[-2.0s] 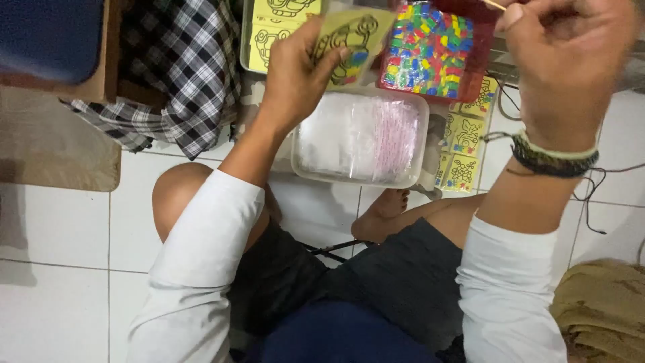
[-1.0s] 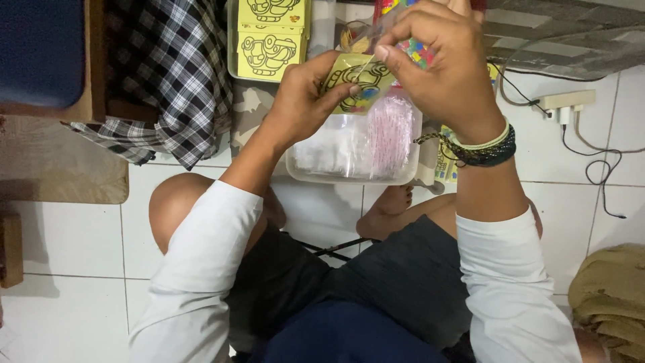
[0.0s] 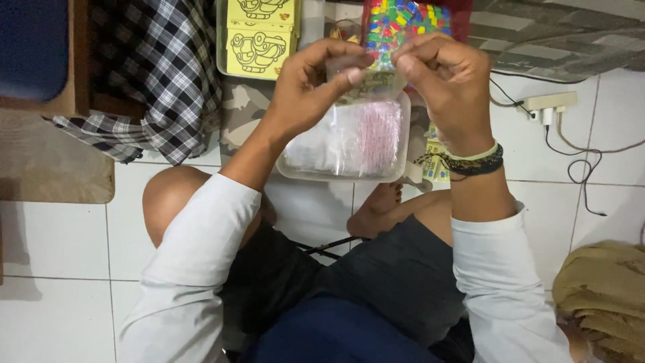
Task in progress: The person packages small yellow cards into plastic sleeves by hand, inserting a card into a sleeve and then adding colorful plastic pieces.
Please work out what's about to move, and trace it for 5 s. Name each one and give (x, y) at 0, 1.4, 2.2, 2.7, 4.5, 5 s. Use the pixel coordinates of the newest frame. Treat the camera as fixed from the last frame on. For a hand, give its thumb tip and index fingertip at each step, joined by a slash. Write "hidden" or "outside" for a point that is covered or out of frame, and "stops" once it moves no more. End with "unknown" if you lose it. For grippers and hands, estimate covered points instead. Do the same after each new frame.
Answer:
yellow card packet with colorful pieces: (368, 83) (354, 85) (346, 80) (347, 86) (499, 114) (466, 120)
left hand: (358, 80)/(362, 57) (348, 67)/(353, 45) (339, 63)/(334, 56) (336, 56)/(329, 60) (258, 72)/(260, 42) (258, 82)/(258, 61)
right hand: (403, 67)/(402, 68) (392, 59)/(424, 9) (378, 66)/(377, 55) (388, 60)/(393, 65) (519, 120)/(526, 117) (476, 127)/(483, 121)

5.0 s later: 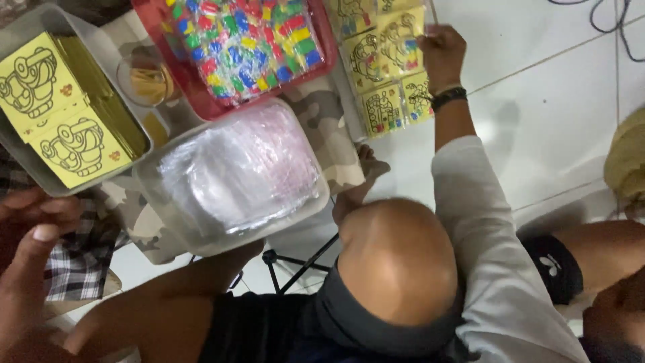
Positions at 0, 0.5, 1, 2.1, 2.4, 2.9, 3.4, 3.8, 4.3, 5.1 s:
clear plastic sleeve: hidden hidden hidden hidden (247, 141) (217, 153) (221, 167) (212, 172) (172, 161) (185, 266)
left hand: (47, 232)/(41, 196) (49, 238)/(38, 205) (64, 230)/(57, 200) (248, 159)/(233, 133) (241, 163)/(233, 149) (206, 182)/(202, 182) (225, 201)/(232, 170) (207, 177)/(211, 170) (191, 171)/(185, 173) (176, 256)/(182, 247)

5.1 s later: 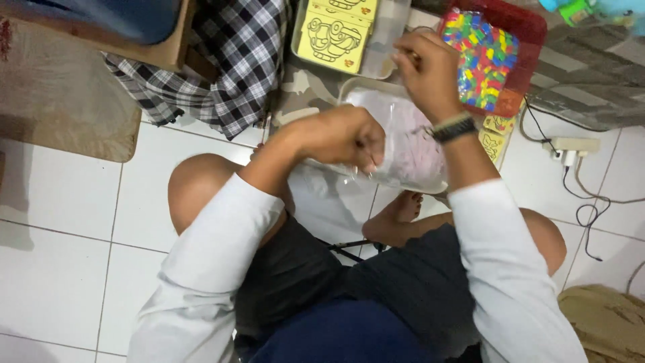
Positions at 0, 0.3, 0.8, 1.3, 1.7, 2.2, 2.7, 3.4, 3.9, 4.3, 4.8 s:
clear plastic sleeve: (361, 176) (362, 168) (353, 174) (349, 179) (347, 128) (386, 61) (466, 97) (447, 93) (440, 99) (457, 93) (438, 74)
yellow card with car drawing: (345, 4) (345, 4) (341, 1) (331, 18) (375, 26) (530, 18) (509, 44) (448, 70) (408, 102) (429, 94) (413, 73)
left hand: (363, 166)/(376, 163) (350, 175)/(359, 167) (344, 169)/(353, 165) (347, 166)/(355, 163) (342, 122)/(348, 111) (387, 61)/(388, 53) (468, 93)/(471, 85) (452, 89)/(453, 80) (454, 90)/(462, 79) (433, 106)/(444, 90) (416, 83)/(422, 67)
right hand: (398, 57)/(396, 45) (354, 24)/outside (354, 2)/outside (346, 6)/(352, 6) (400, 28)/(403, 16) (577, 41)/(580, 39) (582, 63)/(588, 69) (521, 75)/(536, 66) (464, 105)/(474, 90) (496, 85)/(503, 80) (526, 69)/(535, 62)

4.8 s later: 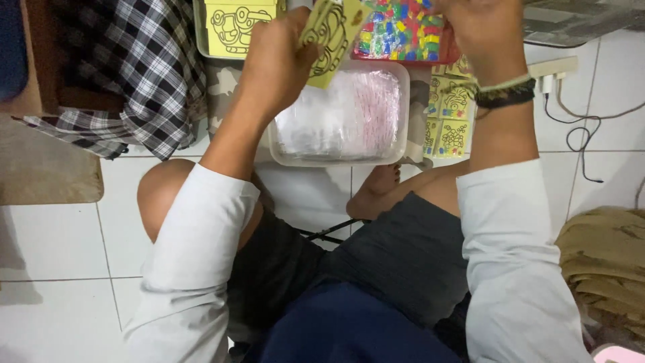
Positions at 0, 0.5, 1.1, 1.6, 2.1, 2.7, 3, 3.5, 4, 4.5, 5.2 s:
clear plastic sleeve: (333, 36) (281, 20) (299, 10) (334, 20) (330, 17) (342, 25) (351, 27) (352, 25) outside (250, 2) (250, 1)
yellow card with car drawing: (331, 38) (279, 23) (297, 12) (330, 27) (328, 24) (338, 31) (347, 33) (349, 31) outside (248, 2) (247, 2)
left hand: (314, 52)/(313, 33) (271, 25)/(268, 9) (286, 23)/(285, 3) (317, 42)/(311, 32) (313, 40)/(308, 33) (324, 48)/(321, 39) (331, 48)/(329, 38) (333, 48)/(331, 37) outside outside outside
right hand: (435, 4)/outside (438, 44)/(433, 23) outside outside outside outside outside outside outside (345, 15)/outside outside

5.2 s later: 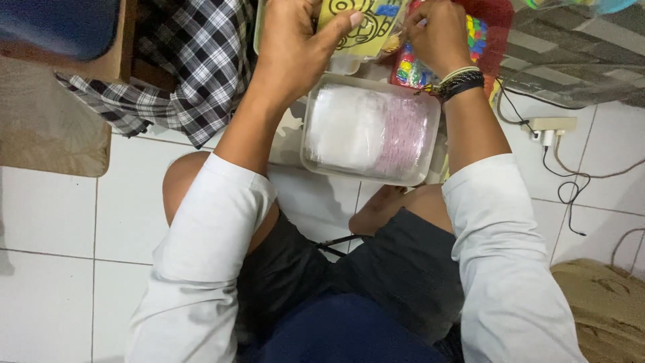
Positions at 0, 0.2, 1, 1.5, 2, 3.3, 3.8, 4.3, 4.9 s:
clear plastic sleeve: (361, 25) (363, 25) (422, 15) (425, 37) (428, 29) (408, 54) (415, 56) (403, 52) (398, 56)
yellow card with car drawing: (358, 25) (360, 25) (413, 27) (419, 45) (422, 38) (406, 61) (412, 60) (401, 54) (398, 56)
strip of colorful plastic pieces: (388, 8) (390, 10) (442, 22) (445, 47) (448, 37) (413, 78) (417, 82) (408, 74) (405, 72)
thin wooden stick: hidden hidden outside (471, 25) hidden hidden hidden hidden hidden
left hand: (354, 17)/(352, 9) (355, 19)/(353, 10) (395, 44)/(393, 35) (405, 59)/(396, 57) (406, 55)/(411, 40) (408, 31)/(415, 18) (411, 53)/outside (394, 34)/(406, 5) (394, 39)/(400, 20)
right hand: (417, 26)/(411, 23) (412, 22)/(411, 21) outside (501, 5)/(497, 5) (508, 14)/outside (448, 32)/(440, 40) (475, 18)/(452, 32) (460, 26)/outside (435, 44)/(440, 26)

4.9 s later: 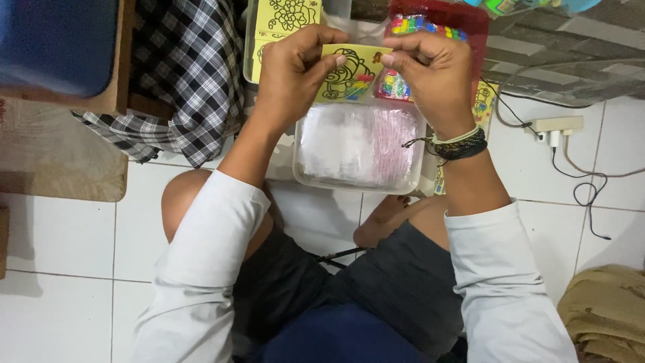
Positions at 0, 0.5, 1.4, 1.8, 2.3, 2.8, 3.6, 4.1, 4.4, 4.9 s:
clear plastic sleeve: (351, 74) (352, 77) (467, 138) (493, 152) (483, 164) (489, 146) hidden hidden hidden hidden
yellow card with car drawing: (351, 74) (352, 77) (467, 138) (493, 152) (483, 164) (489, 146) hidden hidden hidden hidden
strip of colorful plastic pieces: (359, 87) (366, 91) (474, 149) (499, 163) (488, 171) (495, 150) hidden hidden hidden hidden
clear plastic sleeve: hidden hidden hidden hidden hidden hidden hidden (375, 130) (378, 126) (388, 122)
left hand: (342, 59)/(343, 42) (337, 62)/(331, 58) (304, 40)/(307, 32) (200, 85)/(205, 88) unknown

